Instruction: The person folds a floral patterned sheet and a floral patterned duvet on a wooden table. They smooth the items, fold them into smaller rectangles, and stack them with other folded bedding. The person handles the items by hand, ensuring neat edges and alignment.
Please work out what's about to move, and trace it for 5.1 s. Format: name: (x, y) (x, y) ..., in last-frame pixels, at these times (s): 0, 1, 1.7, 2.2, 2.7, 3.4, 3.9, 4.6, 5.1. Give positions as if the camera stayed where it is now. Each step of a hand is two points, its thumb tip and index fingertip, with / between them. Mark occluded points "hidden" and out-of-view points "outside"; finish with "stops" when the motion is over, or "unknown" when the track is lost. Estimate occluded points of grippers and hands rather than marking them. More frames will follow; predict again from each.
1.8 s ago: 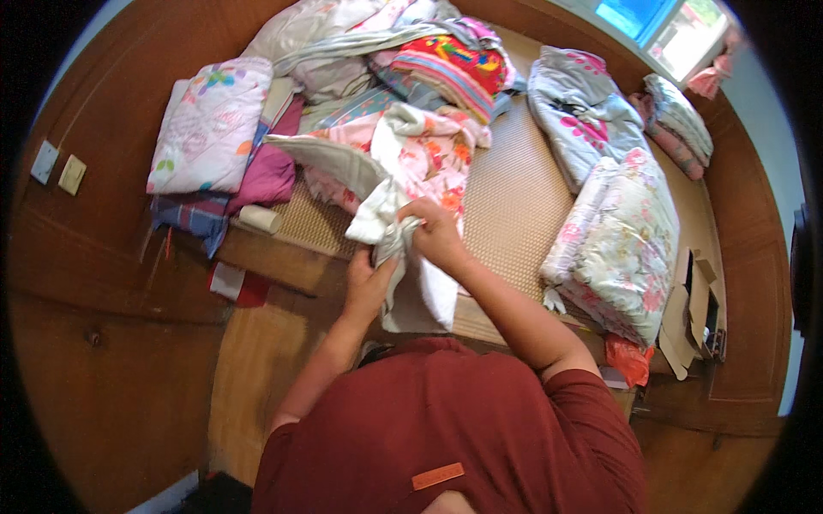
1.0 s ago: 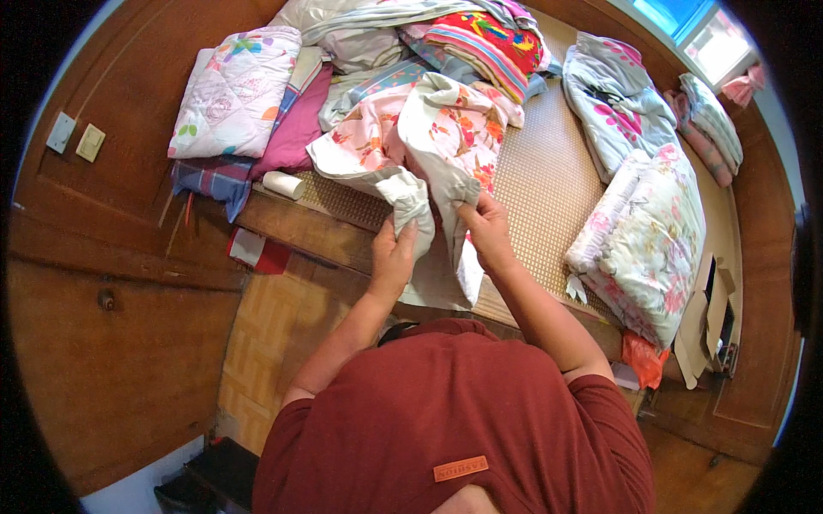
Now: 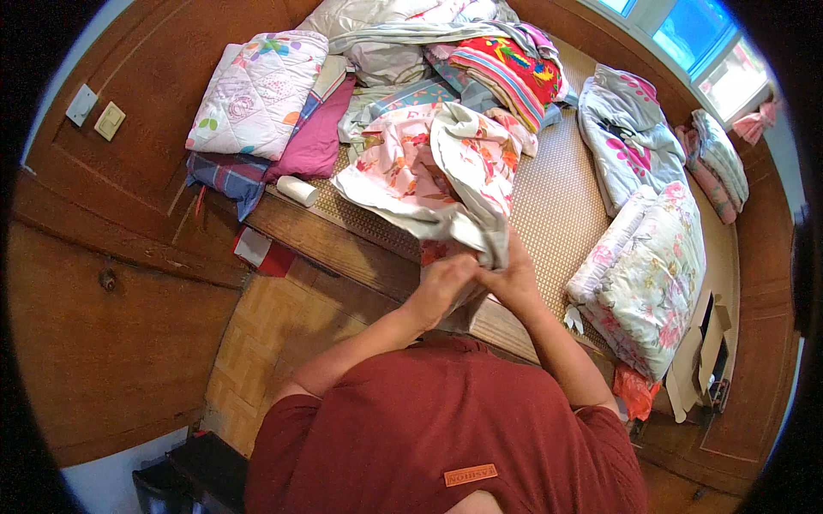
pink sheet with orange flowers: (437, 177) (553, 312) (567, 304) (588, 268) (583, 240) (514, 118) (461, 254) (459, 260) (462, 262)
left hand: (465, 260)/(481, 262) (456, 279)/(454, 252) (421, 339)/(422, 327) (483, 343)/(483, 277) (459, 289)/(458, 264) (318, 49)/(324, 31) (370, 315)/(374, 306) (367, 285)/(360, 284) (363, 296)/(364, 292)
right hand: (472, 271)/(492, 219) (675, 374)/(680, 361) (694, 325)/(698, 313) (680, 218)/(690, 201) (694, 210)/(711, 189) (708, 170)/(714, 155) (552, 329)/(549, 321) (561, 325)/(553, 329) (560, 326)/(561, 326)

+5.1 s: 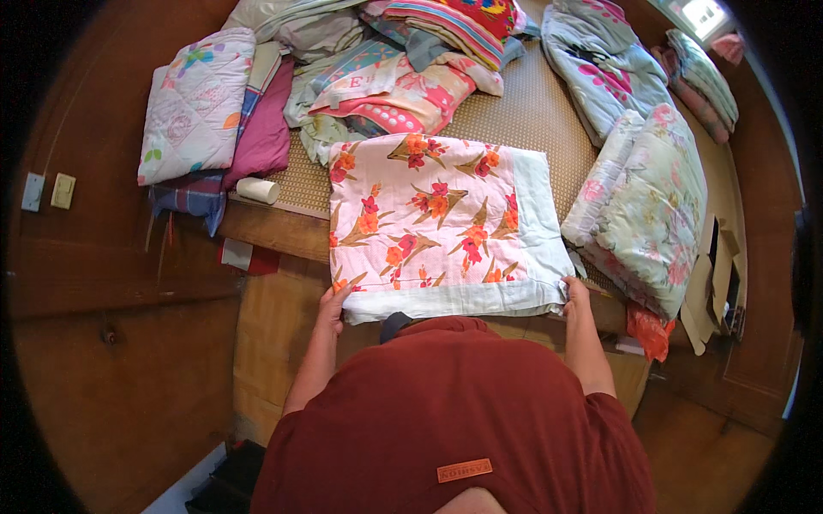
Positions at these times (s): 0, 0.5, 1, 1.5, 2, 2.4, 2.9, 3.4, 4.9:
pink sheet with orange flowers: (445, 226) (392, 202) (389, 223) (448, 150) (480, 226) (490, 189) (420, 244) (465, 182) (487, 238)
left hand: (349, 285)/(350, 279) (348, 286)/(350, 276) (338, 284)/(346, 276) (537, 243)/(515, 171) (499, 299)/(503, 279) (418, 199)/(415, 179) (295, 224)/(285, 206) (323, 79)/(320, 70) (350, 299)/(352, 295)
right hand: (563, 274)/(563, 274) (357, 268)/(349, 238) (425, 255)/(436, 232) (536, 168)/(505, 159) (522, 246)/(511, 245) (504, 249)/(484, 217) (482, 332)/(461, 290) (572, 166)/(571, 150) (535, 336)/(528, 325)

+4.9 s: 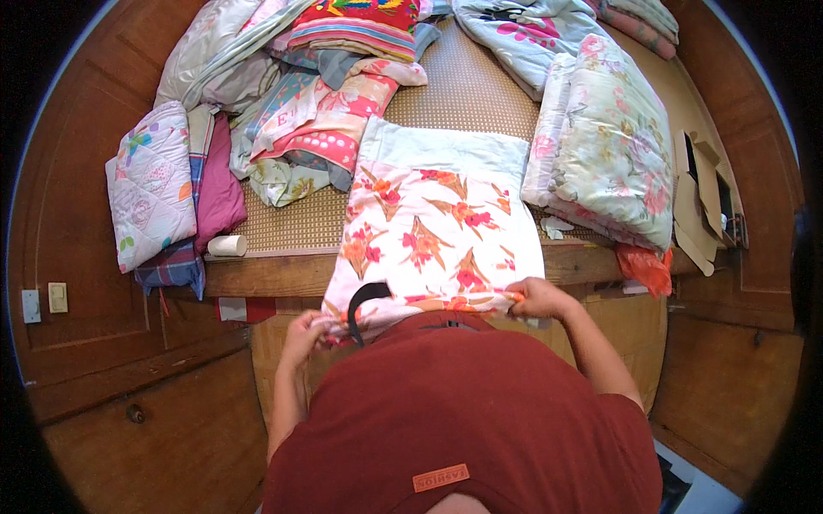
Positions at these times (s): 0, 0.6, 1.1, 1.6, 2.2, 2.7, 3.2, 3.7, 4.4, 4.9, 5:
pink sheet with orange flowers: (437, 229) (438, 196) (440, 205) (433, 239) (424, 237) (425, 240) (474, 178) (639, 145) (638, 134) stops
left hand: (326, 322)/(328, 317) (319, 188)/(308, 173) (351, 236)/(340, 229) (363, 319)/(360, 323) (353, 296)/(353, 299) (358, 294)/(358, 295) (414, 233)/(405, 212) (573, 271)/(581, 245) (408, 234)/(404, 226) (318, 158)/(303, 150) (307, 146)/(287, 138)
right hand: (515, 311)/(506, 301) (535, 171)/(541, 150) (519, 247)/(527, 245) (528, 233)/(532, 224) (482, 171)/(484, 163) (502, 224)/(519, 201) (546, 139)/(541, 122) (640, 97)/(653, 81) (603, 135)/(617, 118) (519, 199)/(527, 181) (500, 211)/(504, 193)

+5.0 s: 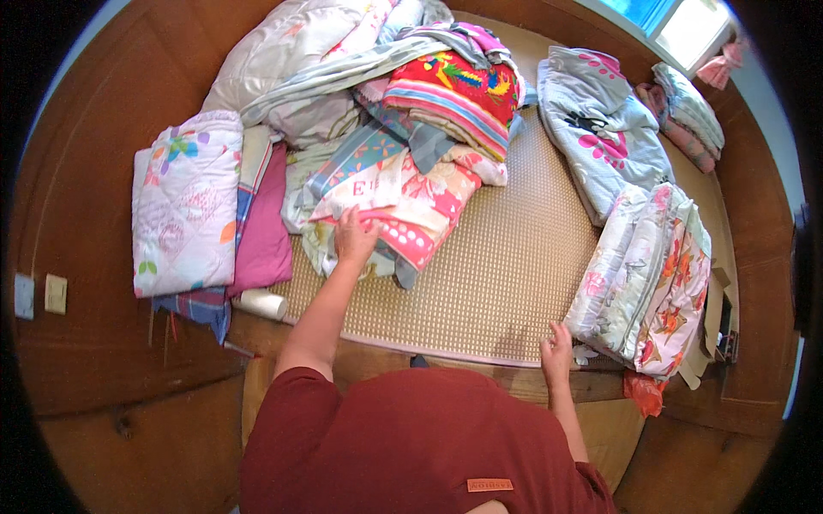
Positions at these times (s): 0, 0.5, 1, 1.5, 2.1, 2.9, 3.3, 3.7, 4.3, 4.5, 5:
red floral duvet with striped back: (455, 95) (455, 95) (452, 94) (481, 151) (490, 286) (517, 286) (568, 305) (552, 308) (549, 297) (527, 257) (493, 271)
left hand: (378, 228)/(357, 209) (416, 240)/(404, 209) (412, 242)/(403, 211) (409, 236)/(403, 207) (414, 304)/(418, 305) (541, 324)/(545, 294) (419, 334)/(416, 334) (433, 309)/(432, 314) (450, 146)/(442, 138) outside (367, 310)/(358, 304)
right hand: (546, 341)/(554, 324) (516, 245)/(532, 225) (450, 123)/(453, 102) (516, 239)/(510, 228) (498, 379)/(495, 367) (591, 302)/(576, 292) (648, 335)/(635, 317) (634, 383)/(622, 364) (657, 354)/(653, 341) (693, 313)/(687, 296) (561, 351)/(558, 346)

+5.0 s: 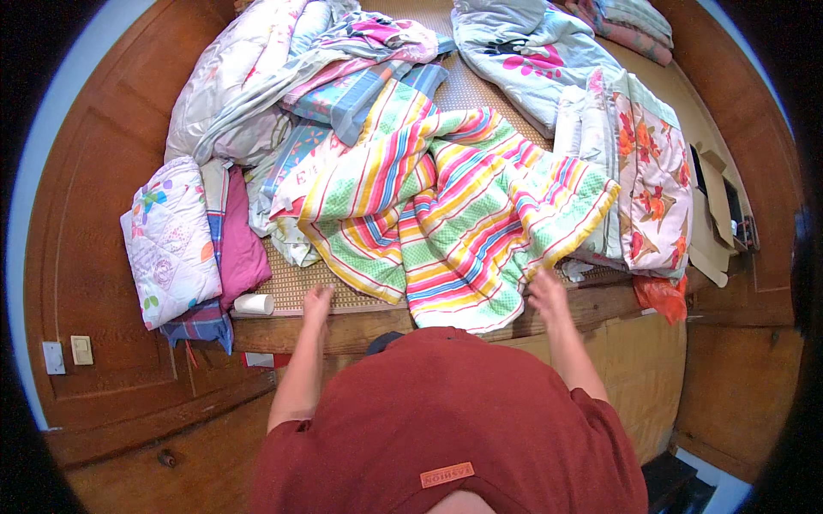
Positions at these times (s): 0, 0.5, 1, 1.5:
red floral duvet with striped back: (444, 212) (439, 205) (443, 204) (407, 226)
left hand: (333, 282)/(328, 280) (372, 294)/(372, 297) (358, 260)/(360, 257) (226, 301)/(235, 283)
right hand: (541, 272)/(540, 269) (477, 327)/(477, 335) (589, 256)/(582, 251) (486, 326)/(483, 328)

